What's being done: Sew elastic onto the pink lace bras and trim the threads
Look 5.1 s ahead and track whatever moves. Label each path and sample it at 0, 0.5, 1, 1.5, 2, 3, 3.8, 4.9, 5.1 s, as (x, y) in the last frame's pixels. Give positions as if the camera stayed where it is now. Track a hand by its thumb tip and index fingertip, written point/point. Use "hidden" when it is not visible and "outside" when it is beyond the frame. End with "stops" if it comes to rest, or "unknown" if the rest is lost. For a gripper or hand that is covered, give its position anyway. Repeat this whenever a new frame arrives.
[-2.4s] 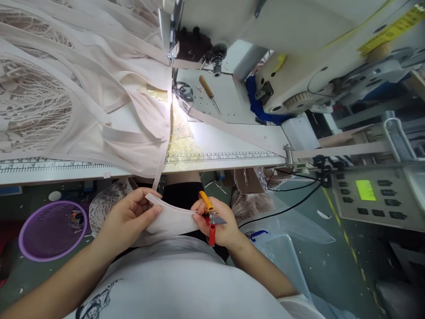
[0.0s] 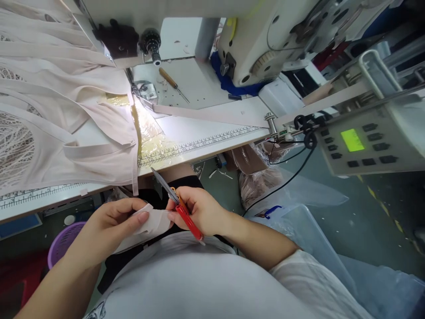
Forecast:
red and orange scissors: (177, 201) (193, 213) (194, 213) (194, 213) (195, 211) (135, 176) (136, 171) (130, 166) (128, 169)
pink lace bra: (146, 226) (151, 226) (150, 228) (152, 227) (152, 225) (78, 222) (91, 215) (100, 210) (105, 210)
pink lace bra: (46, 146) (46, 146) (46, 146) (46, 146) (46, 146) outside outside stops
left hand: (152, 213)/(149, 221) (163, 210)/(158, 222) (164, 208)/(154, 220) (165, 207)/(156, 217) (166, 206)/(156, 217) (38, 148)/(51, 136) (100, 178)/(99, 182) (90, 188)/(103, 185) (92, 199)/(107, 186)
right hand: (158, 226)/(173, 213) (191, 243)/(207, 221) (196, 246)/(210, 219) (195, 246)/(211, 219) (189, 232)/(212, 218) (128, 185)/(131, 180) (147, 164)/(149, 173) (147, 170)/(145, 169) (145, 170)/(144, 170)

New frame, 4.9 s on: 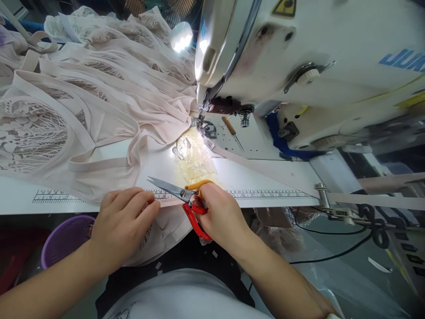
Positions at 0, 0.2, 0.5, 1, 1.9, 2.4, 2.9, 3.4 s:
red and orange scissors: (188, 197) (186, 199) (187, 202) (166, 251) (172, 249) (178, 238) (175, 238) (172, 235)
pink lace bra: (156, 235) (159, 236) (159, 234) (153, 230) (161, 222) (163, 217) (162, 223) (158, 216)
left hand: (151, 207)/(160, 207) (148, 218)/(163, 209) (143, 216)/(159, 204) (141, 220)/(157, 212) (132, 219)/(157, 206) (136, 219)/(158, 205) stops
right hand: (200, 204)/(206, 207) (199, 204)/(206, 209) (201, 204)/(206, 213) (177, 226)/(170, 230) (186, 233)/(177, 224) (191, 231)/(182, 215) (192, 226)/(181, 221) (191, 224)/(180, 204)

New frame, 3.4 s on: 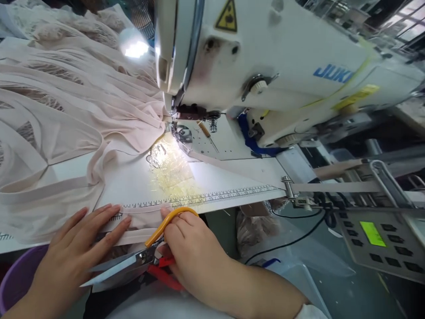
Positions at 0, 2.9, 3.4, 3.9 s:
red and orange scissors: (148, 255) (197, 301) outside outside
pink lace bra: (136, 232) (125, 227) stops
pink lace bra: (33, 173) (91, 305) (160, 295) (152, 302)
right hand: (169, 238)/(157, 218) (194, 315)/(197, 312) outside outside

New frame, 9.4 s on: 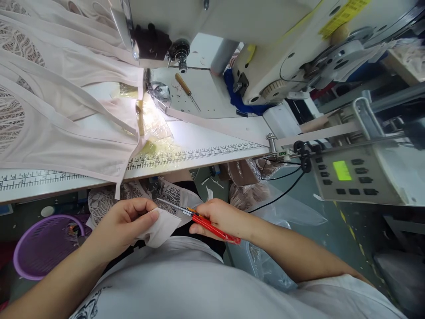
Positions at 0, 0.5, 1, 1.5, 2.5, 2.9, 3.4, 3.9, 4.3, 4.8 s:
red and orange scissors: (194, 215) (184, 216) hidden (262, 190) (201, 184) (157, 144) (179, 143) (187, 236) (185, 242) (167, 202)
pink lace bra: (161, 228) (161, 226) (153, 219) (123, 220) (138, 207) (114, 199) stops
pink lace bra: (37, 131) (37, 131) (37, 131) (37, 131) (37, 131) (37, 131) (2, 159) (125, 219) (148, 233) (140, 230)
left hand: (163, 211)/(155, 224) (163, 210)/(164, 204) unknown
right hand: (184, 235)/(210, 224) (169, 227)/(193, 218) (265, 247)/(266, 235) (242, 193)/(246, 194) (202, 188)/(203, 189) (151, 154)/(163, 152) (142, 174)/(169, 167) (168, 253)/(181, 240) (166, 267)/(176, 248) (167, 230)/(182, 205)

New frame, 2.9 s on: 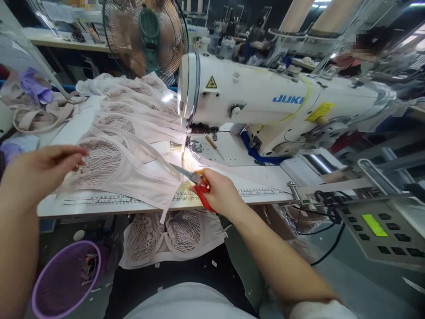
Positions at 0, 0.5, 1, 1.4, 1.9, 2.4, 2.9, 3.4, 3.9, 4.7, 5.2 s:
red and orange scissors: (198, 182) (219, 184) (220, 267) (219, 275) (200, 233) (196, 231) (196, 224) (220, 242) (227, 238) (230, 237) (217, 243)
pink lace bra: (113, 168) (111, 183) (157, 246) (176, 266) (168, 262) (166, 265) (173, 249) (182, 249) (184, 249) (190, 260) (185, 254)
right hand: (193, 189)/(202, 188) (196, 201)/(210, 199) (204, 281)/(215, 271) (202, 296)/(210, 281) (201, 260)/(213, 238) (195, 257)/(208, 237) (193, 260)/(200, 235) (203, 256)/(215, 244) (213, 253)/(218, 243) (217, 259)/(216, 234) (208, 243)/(215, 242)

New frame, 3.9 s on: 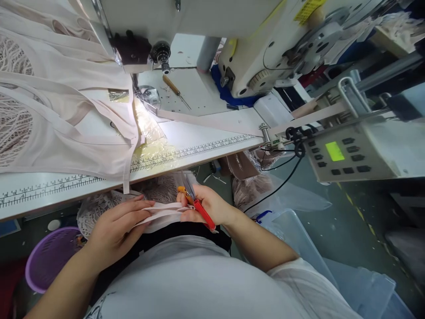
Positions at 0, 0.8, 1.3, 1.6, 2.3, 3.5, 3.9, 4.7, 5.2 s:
red and orange scissors: (194, 201) (198, 199) (186, 207) (186, 199) (182, 209) (181, 213) (188, 209) (196, 214) (195, 215)
pink lace bra: (158, 217) (166, 225) (159, 221) (161, 220) (159, 216) (171, 230) (159, 222) (165, 222) (164, 222)
left hand: (143, 220)/(156, 218) (161, 211)/(167, 220) (159, 206)/(155, 209) (156, 204)/(150, 201) (156, 201)/(161, 204) (168, 222)/(174, 213) (159, 209)/(157, 212) (167, 205)/(158, 214) (167, 204)/(156, 210)
right hand: (177, 224)/(186, 207) (183, 227)/(185, 199) (177, 210)/(183, 207) (173, 206)/(181, 202) (178, 204)/(182, 205) (172, 229)/(187, 214) (165, 239)/(179, 209) (197, 243)/(208, 226) (201, 231)/(211, 224)

